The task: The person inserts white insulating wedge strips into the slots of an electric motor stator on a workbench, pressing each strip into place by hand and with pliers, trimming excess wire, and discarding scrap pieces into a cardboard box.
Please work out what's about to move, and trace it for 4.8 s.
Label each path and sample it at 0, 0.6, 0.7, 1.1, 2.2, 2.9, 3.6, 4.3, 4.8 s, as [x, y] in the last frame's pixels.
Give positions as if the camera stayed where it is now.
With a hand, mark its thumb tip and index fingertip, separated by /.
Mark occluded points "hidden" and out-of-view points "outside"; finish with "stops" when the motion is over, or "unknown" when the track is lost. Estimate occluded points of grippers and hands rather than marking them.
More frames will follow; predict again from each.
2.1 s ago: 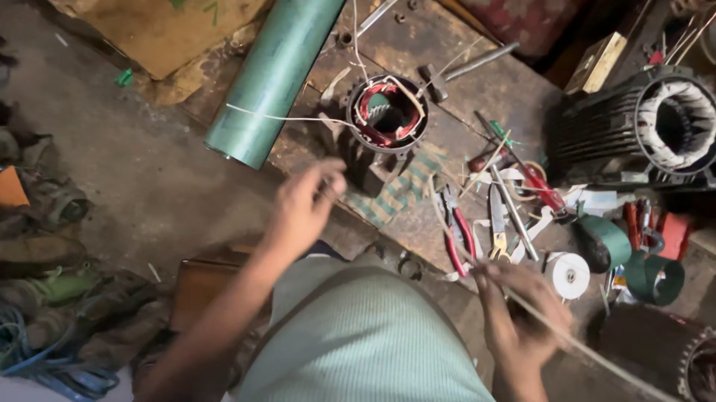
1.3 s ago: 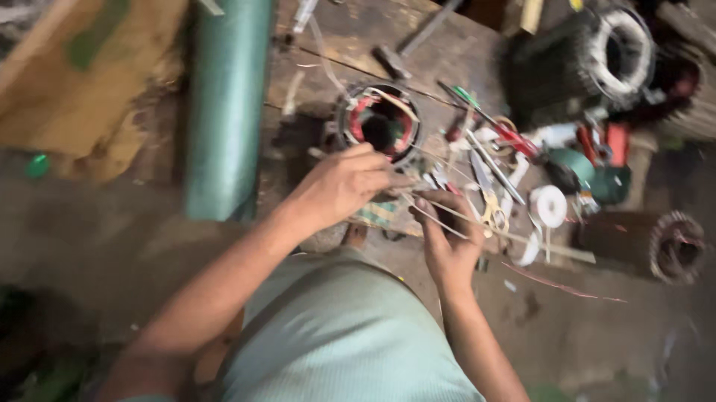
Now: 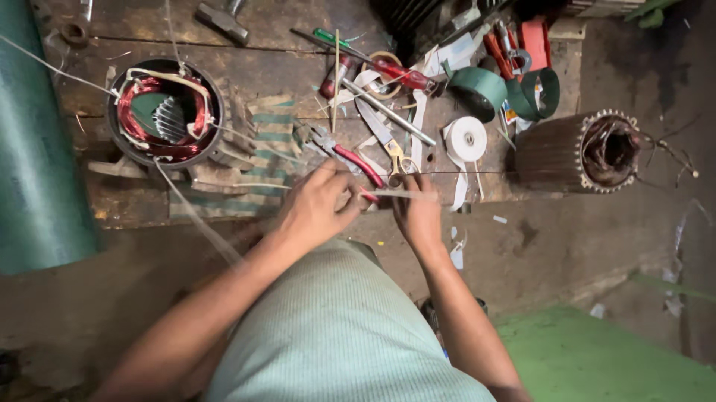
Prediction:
white insulating sleeve: [383, 194] hidden hidden hidden [402, 201] [626, 217] [713, 275] outside [510, 200]
brass-handled scissors: [393, 148] [396, 194] [391, 192] [385, 174] [374, 135] stops
left hand: [355, 200]/[351, 187] [371, 127]/[365, 121] [377, 145]/[370, 136] [355, 140]/[344, 131] [317, 286]/[309, 264] [379, 284]/[373, 260] [396, 281]/[369, 267] [393, 281]/[362, 270] [300, 244]/[291, 187]
right hand: [394, 190]/[396, 175] [397, 217]/[401, 212] [394, 216]/[398, 218] [390, 198]/[400, 198] [410, 225]/[409, 219] [478, 230]/[487, 213] [580, 283]/[589, 263] [571, 287]/[581, 269] [389, 212]/[395, 200]

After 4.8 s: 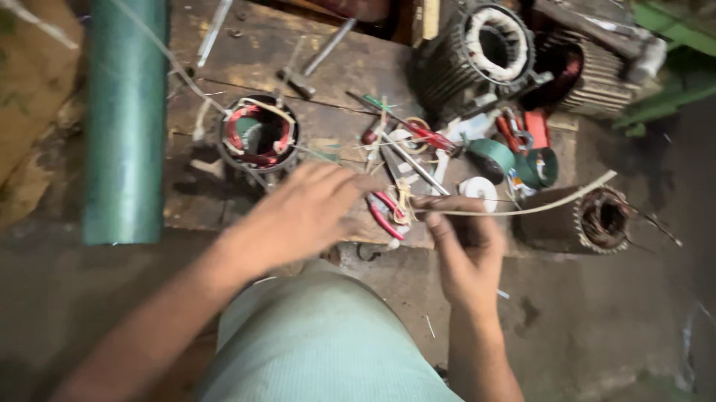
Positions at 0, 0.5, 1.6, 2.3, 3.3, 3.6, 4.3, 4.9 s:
white insulating sleeve: [521, 211] [410, 188] [236, 222] [239, 205] [174, 182] [185, 181] [170, 161] [179, 154]
left hand: [361, 233]/[366, 186] [299, 196]/[310, 185] [239, 256]/[252, 240] [248, 215]/[244, 200] [275, 220]/[267, 217] [286, 207]/[268, 207] [271, 183]/[256, 197] [287, 173]/[272, 189]
right hand: [430, 217]/[435, 209] [350, 195]/[349, 192] [295, 330]/[282, 304] [315, 348]/[303, 329] [346, 215]/[352, 210] [345, 202]/[348, 200] [342, 185]/[342, 182] [347, 201]/[347, 196]

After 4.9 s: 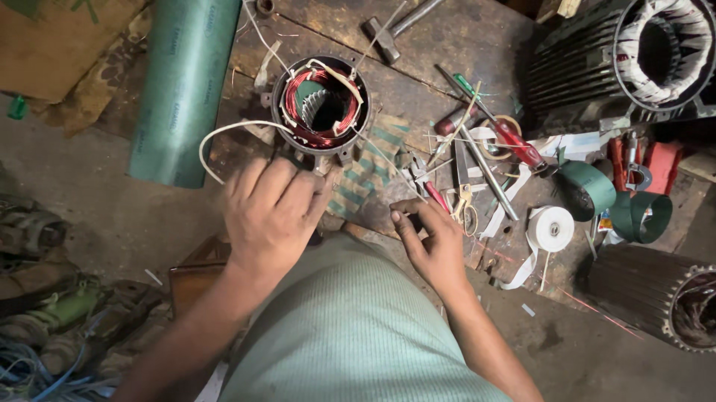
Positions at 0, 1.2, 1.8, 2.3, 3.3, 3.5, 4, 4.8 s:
white insulating sleeve: [215, 133] [211, 104] [330, 138] [372, 131] [392, 144] [387, 142] [357, 130] [357, 130]
short cream sleeve offcut: [462, 119] [462, 119] [462, 119] [462, 119] [462, 119] [462, 119] [479, 120] [528, 99]
left hand: [334, 179]/[311, 196] [343, 145]/[325, 143] [324, 145]/[311, 140] [303, 146]/[322, 139] [381, 178]/[389, 157] [387, 146]/[378, 141] [319, 154]/[303, 155] [232, 188]/[229, 188]
right hand: [396, 214]/[397, 208] [378, 140]/[382, 126] [530, 141]/[518, 140] [530, 207]/[518, 207] [506, 216]/[501, 205] [478, 210]/[480, 203] [467, 148]/[473, 141] [511, 113]/[514, 110]

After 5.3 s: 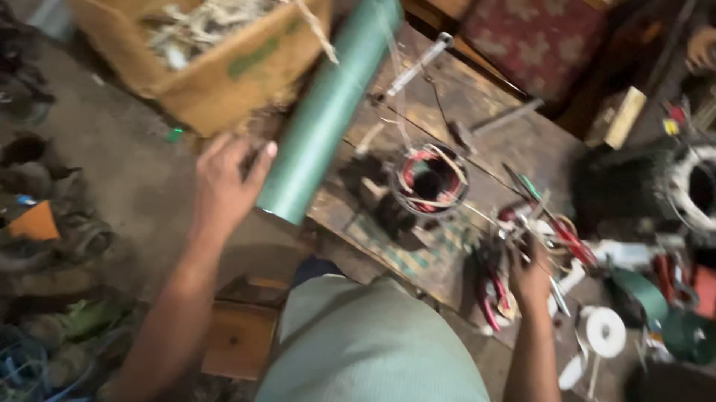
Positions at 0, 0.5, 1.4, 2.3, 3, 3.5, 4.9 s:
cardboard box of scraps: [201, 45] [201, 45] [239, 40] [246, 40] [248, 55] [250, 60] [259, 69]
white insulating sleeve: hidden hidden hidden [235, 99] [246, 67] [256, 71] [264, 100]
short cream sleeve offcut: [537, 212] [524, 222] stops
left hand: [273, 150]/[261, 148] [192, 118]/[187, 101] [202, 143]/[198, 117] [198, 140]/[198, 115] [193, 146]/[201, 120] stops
right hand: [511, 242]/[525, 228] [350, 257]/[354, 238] [214, 57]/[201, 43] [244, 72]/[233, 54] [230, 6]/outside [248, 22]/[243, 4] [281, 73]/[271, 67]

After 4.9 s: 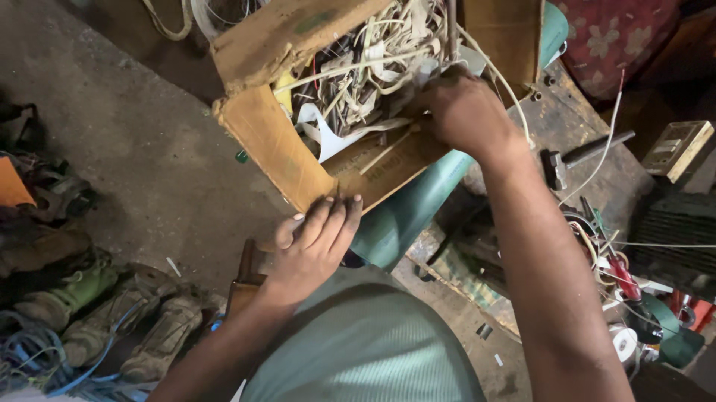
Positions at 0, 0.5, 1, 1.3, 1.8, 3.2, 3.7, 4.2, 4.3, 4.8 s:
brass-handled scissors: hidden hidden hidden hidden [576, 313] [576, 313] [584, 322] [568, 356] [568, 362] [568, 355]
cardboard box of scraps: [364, 78] [346, 40] [324, 42] stops
white insulating sleeve: [394, 145] [397, 128] [110, 192] [589, 391] [687, 401] [573, 326] [596, 373] [594, 325] [602, 308] [571, 312]
left hand: [341, 226]/[353, 197] [364, 166]/[337, 128] [105, 191]/[158, 184] [455, 326]/[459, 304] [605, 292]/[616, 277] [581, 365]/[588, 357] [585, 367]/[582, 353] [603, 333]/[599, 323] [596, 314]/[591, 304] [578, 313]/[575, 304]
right hand: [423, 118]/[408, 106] [439, 100]/[430, 61] [467, 73]/outside [498, 339]/[483, 323] [677, 385]/[697, 384] [582, 366]/[583, 363] [575, 344]/[578, 341] [557, 359]/[545, 356] [550, 371]/[539, 372] [553, 362]/[541, 368]

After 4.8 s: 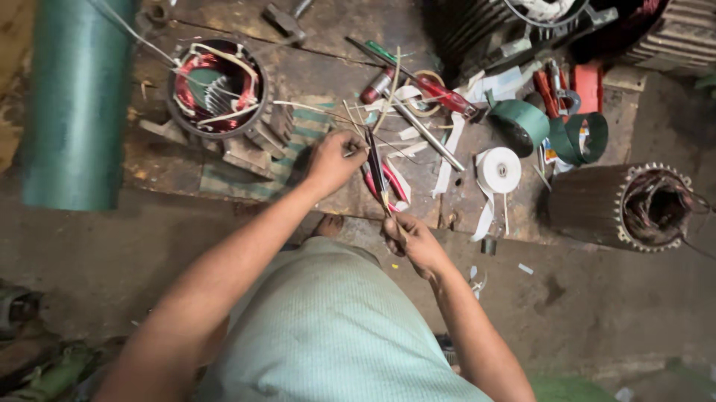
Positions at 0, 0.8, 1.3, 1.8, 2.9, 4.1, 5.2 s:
brass-handled scissors: [385, 199] [394, 162] stops
white insulating sleeve: [364, 150] [535, 217] [653, 251] [654, 254] [587, 137] [381, 62] hidden
left hand: [369, 146]/[363, 139] [326, 4]/outside [486, 218]/[479, 188] [481, 218]/[476, 191] [416, 100]/[435, 92] [262, 65]/[282, 50] outside
right hand: [384, 216]/[385, 231] [488, 235]/[473, 220] [571, 228]/[589, 210] [570, 227]/[589, 213] [481, 128]/[479, 121] [330, 63]/[330, 63] [303, 42]/[319, 24]

